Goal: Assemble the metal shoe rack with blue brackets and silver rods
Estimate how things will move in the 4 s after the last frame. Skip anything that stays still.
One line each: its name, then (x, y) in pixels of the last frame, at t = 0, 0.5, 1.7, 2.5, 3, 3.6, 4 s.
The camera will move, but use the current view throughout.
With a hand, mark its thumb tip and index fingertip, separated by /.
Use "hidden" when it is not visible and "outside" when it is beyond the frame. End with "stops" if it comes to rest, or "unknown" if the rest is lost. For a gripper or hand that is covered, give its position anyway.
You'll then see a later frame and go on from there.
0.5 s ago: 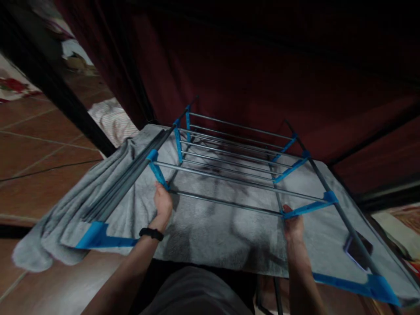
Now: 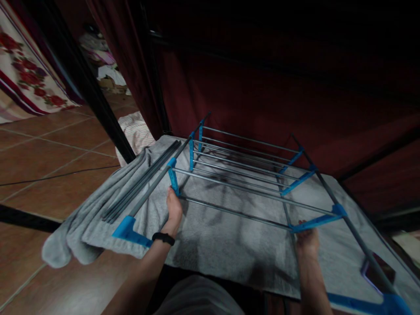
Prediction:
left hand: (169, 188)/(174, 186) (174, 170)/(169, 162) (178, 161)/(170, 163) (179, 161)/(172, 164) (178, 162)/(173, 164) (184, 180)/(172, 171) (167, 276)/(176, 279)

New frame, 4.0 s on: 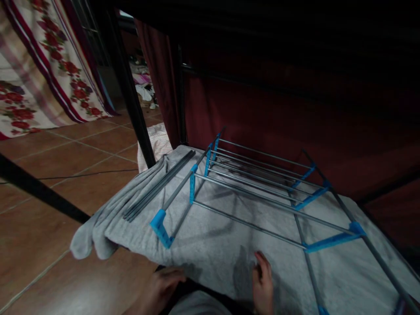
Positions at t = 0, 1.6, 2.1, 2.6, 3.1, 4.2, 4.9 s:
silver metal rod: hidden (244, 240) (254, 268) (256, 259) (245, 245) (238, 245) (232, 226)
right hand: (256, 267)/(255, 255) (245, 256)/(242, 249) (315, 262)/(308, 257) (322, 259)/(320, 263) (285, 257)/(286, 256) (272, 255)/(272, 253) (264, 256)/(264, 244)

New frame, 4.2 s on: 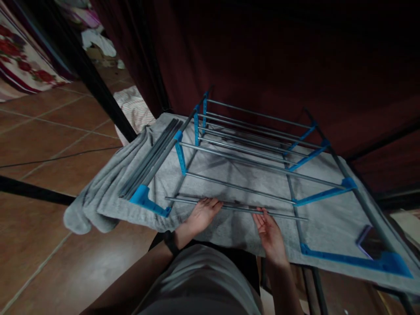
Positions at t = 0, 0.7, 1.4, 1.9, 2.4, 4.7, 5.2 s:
silver metal rod: (233, 208) (225, 193) (342, 166) (257, 194) (245, 192) (251, 201) (250, 200)
left hand: (215, 211)/(222, 207) (213, 192)/(223, 190) (230, 209)/(238, 195) (209, 199)/(218, 192) (194, 187)/(203, 182) unknown
right hand: (265, 213)/(265, 212) (258, 216)/(258, 207) (300, 189)/(303, 185) (282, 193)/(284, 189) (312, 202)/(313, 199) (337, 213)/(332, 207) (333, 210)/(328, 206)

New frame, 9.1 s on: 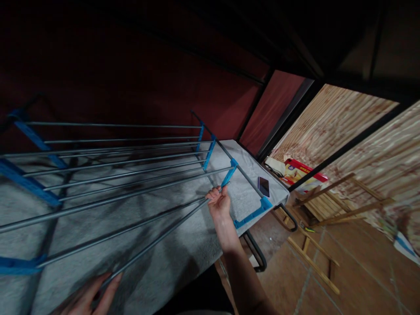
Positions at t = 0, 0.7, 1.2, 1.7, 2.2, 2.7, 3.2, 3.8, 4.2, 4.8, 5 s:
silver metal rod: (167, 231) (161, 236) (177, 217) (180, 163) (157, 229) (145, 249) (145, 250) (168, 236) (174, 241) (175, 240) (168, 247)
right hand: (226, 184)/(222, 192) (202, 202)/(200, 201) (157, 240)/(152, 237) (180, 216)/(178, 206) (174, 229)/(168, 223) (168, 238)/(165, 237) (178, 234)/(173, 233) (229, 200)/(228, 199) (237, 196)/(233, 200) (238, 197)/(229, 198) (236, 199)/(229, 203)

